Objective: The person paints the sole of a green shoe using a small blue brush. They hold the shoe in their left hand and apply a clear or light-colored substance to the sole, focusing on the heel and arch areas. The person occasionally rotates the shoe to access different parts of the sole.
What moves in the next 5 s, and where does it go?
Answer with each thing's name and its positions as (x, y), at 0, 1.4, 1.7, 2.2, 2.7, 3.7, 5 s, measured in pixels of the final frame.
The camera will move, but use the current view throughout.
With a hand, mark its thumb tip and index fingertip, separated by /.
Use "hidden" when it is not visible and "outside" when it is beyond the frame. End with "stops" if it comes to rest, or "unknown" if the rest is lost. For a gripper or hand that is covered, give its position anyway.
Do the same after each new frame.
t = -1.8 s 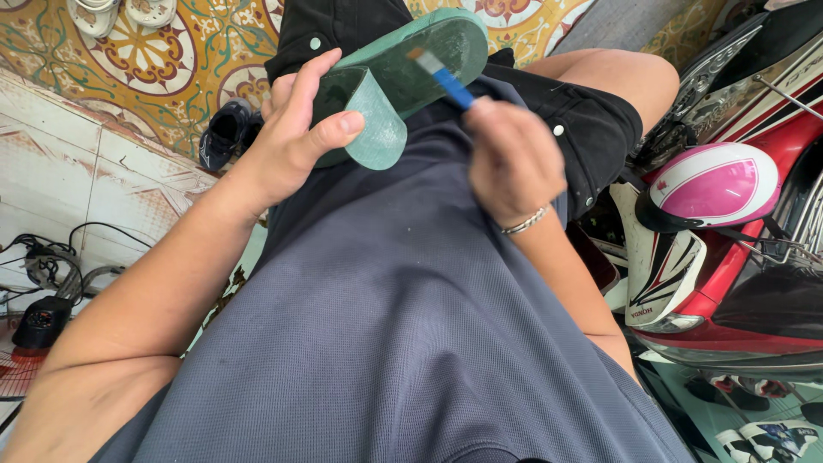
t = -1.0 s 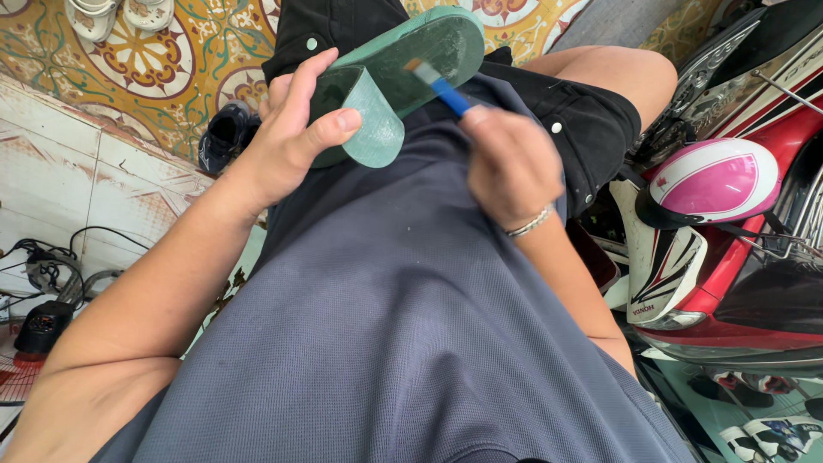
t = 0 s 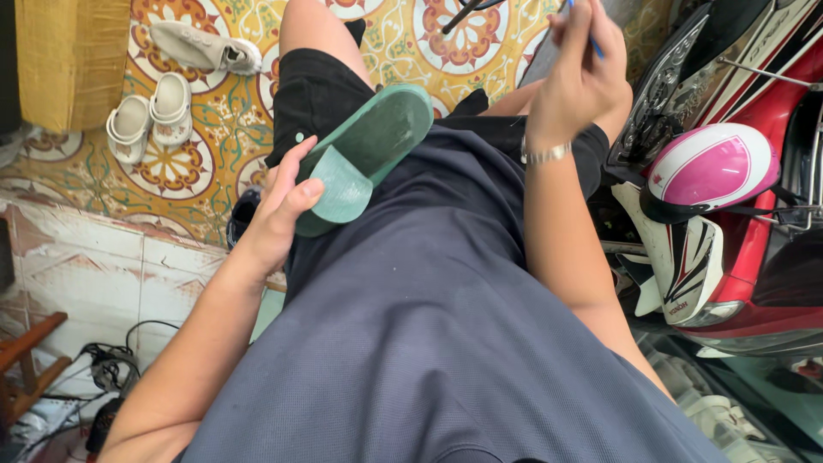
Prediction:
small blue paintbrush: (581, 21) (589, 10) (582, 3) (478, 141) (471, 141) (458, 164) (476, 149)
right hand: (577, 16)/(581, 5) outside (601, 6)/(589, 3) (521, 138)/(512, 133) (496, 149)/(500, 138) (487, 163)/(489, 153) (500, 158)/(503, 152)

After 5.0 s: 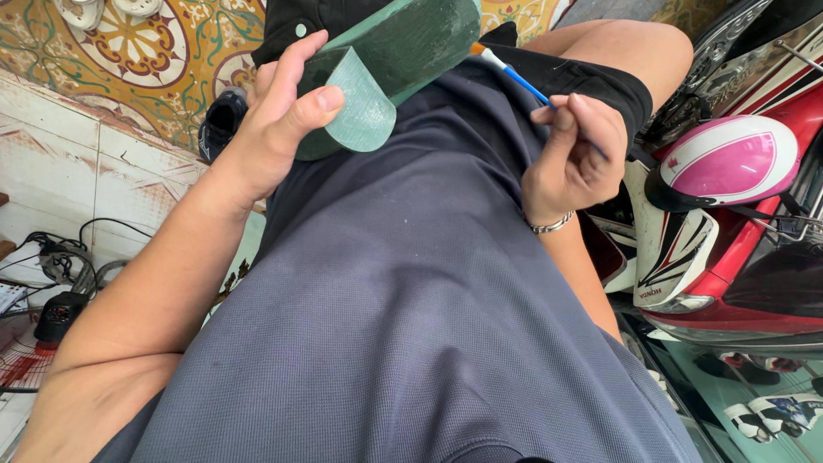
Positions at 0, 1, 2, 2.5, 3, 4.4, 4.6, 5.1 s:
small blue paintbrush: (534, 91) (540, 75) (606, 22) hidden hidden (515, 80) (506, 64) (530, 57)
right hand: (561, 108)/(569, 101) (576, 90)/(584, 82) (646, 24)/(664, 4) unknown

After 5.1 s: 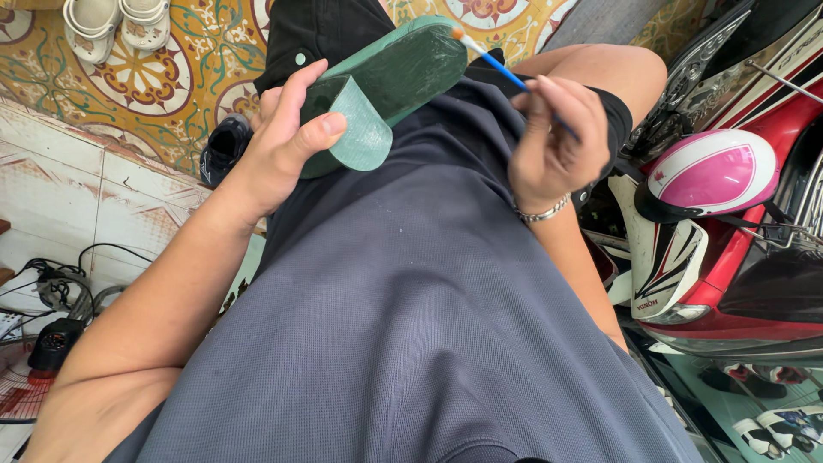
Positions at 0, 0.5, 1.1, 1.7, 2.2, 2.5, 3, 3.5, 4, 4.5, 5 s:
small blue paintbrush: (513, 80) (485, 100) (478, 108) (482, 101) (463, 86) (461, 108) (462, 111) (497, 103) outside hidden hidden
left hand: (334, 126)/(320, 66) (336, 126)/(322, 66) (335, 128)/(322, 65) (330, 132)/(318, 66) (322, 127)/(316, 124) (314, 115)/(312, 121) (312, 112)/(308, 123) (311, 114)/(314, 121) (315, 115)/(316, 116) (314, 132)/(324, 127) (309, 131)/(321, 122)
right hand: (535, 93)/(545, 81) (525, 110)/(531, 105) (524, 121)/(526, 116) (524, 112)/(527, 108) (488, 105)/(485, 99) (483, 107)/(489, 102) (492, 116)/(495, 109) (533, 103)/(542, 96) outside outside outside

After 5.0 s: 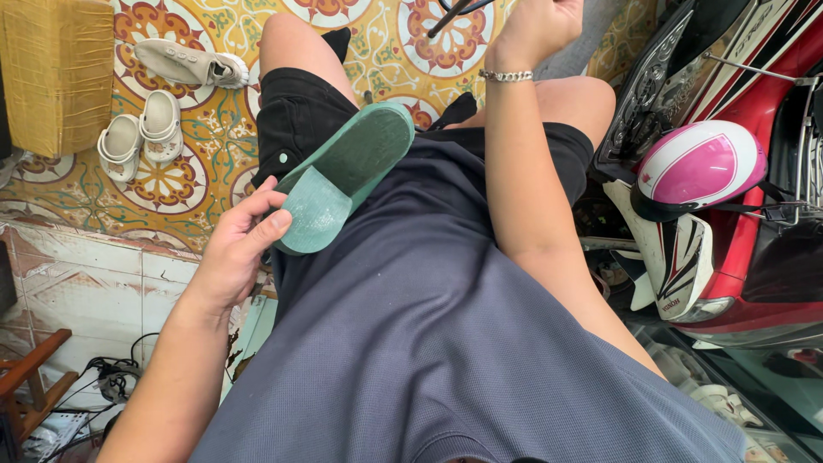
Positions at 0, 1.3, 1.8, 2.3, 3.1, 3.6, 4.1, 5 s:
green shoe with peeled sole: (342, 174) (317, 177) (318, 175) (326, 171) (335, 167) stops
right hand: outside (411, 186)/(407, 171) (411, 175)/(408, 161) (401, 189)/(396, 174) (397, 184)/(393, 171) (387, 182)/(384, 169) (395, 178)/(392, 165) (399, 197)/(395, 189)

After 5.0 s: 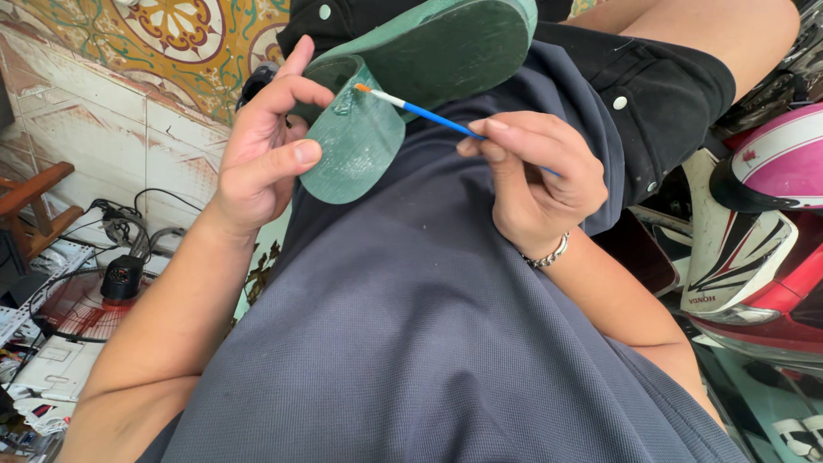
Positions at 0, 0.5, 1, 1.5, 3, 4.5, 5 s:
small blue paintbrush: (454, 126) (428, 135) (440, 117) (447, 112) (456, 119) hidden hidden
left hand: (304, 149)/(328, 99) (304, 150)/(328, 102) (302, 148)/(325, 101) (302, 147)/(329, 104) (299, 148)/(325, 104) (303, 132)/(324, 109) (301, 129)/(327, 107)
right hand: (486, 140)/(487, 130) (469, 146)/(466, 139) (480, 133)/(481, 126) (483, 133)/(481, 125) (488, 118)/(488, 103) unknown

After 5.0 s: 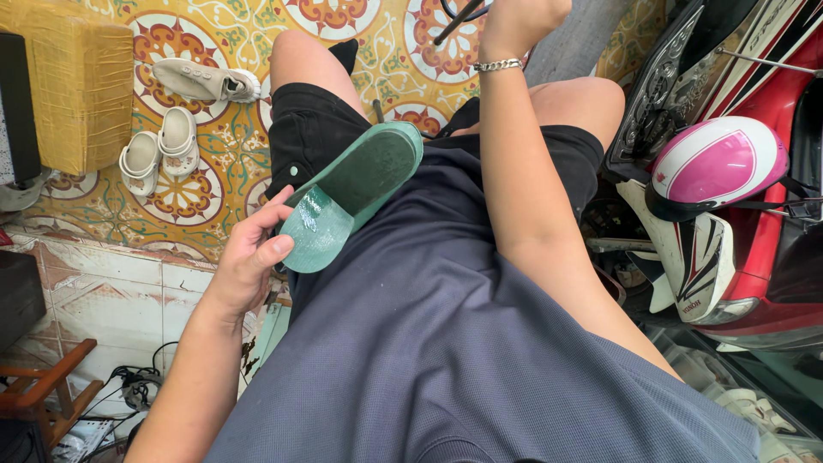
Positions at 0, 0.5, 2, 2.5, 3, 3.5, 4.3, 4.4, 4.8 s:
green shoe with peeled sole: (348, 193) (348, 190) (328, 185) stops
small blue paintbrush: hidden (571, 15) (380, 205) (395, 203) (390, 211) (402, 206) (401, 213) (402, 204) (389, 211)
left hand: (286, 244)/(304, 225) (280, 239)/(300, 219) (264, 236)/(289, 208) (262, 235)/(295, 207) (264, 228)/(293, 186) stops

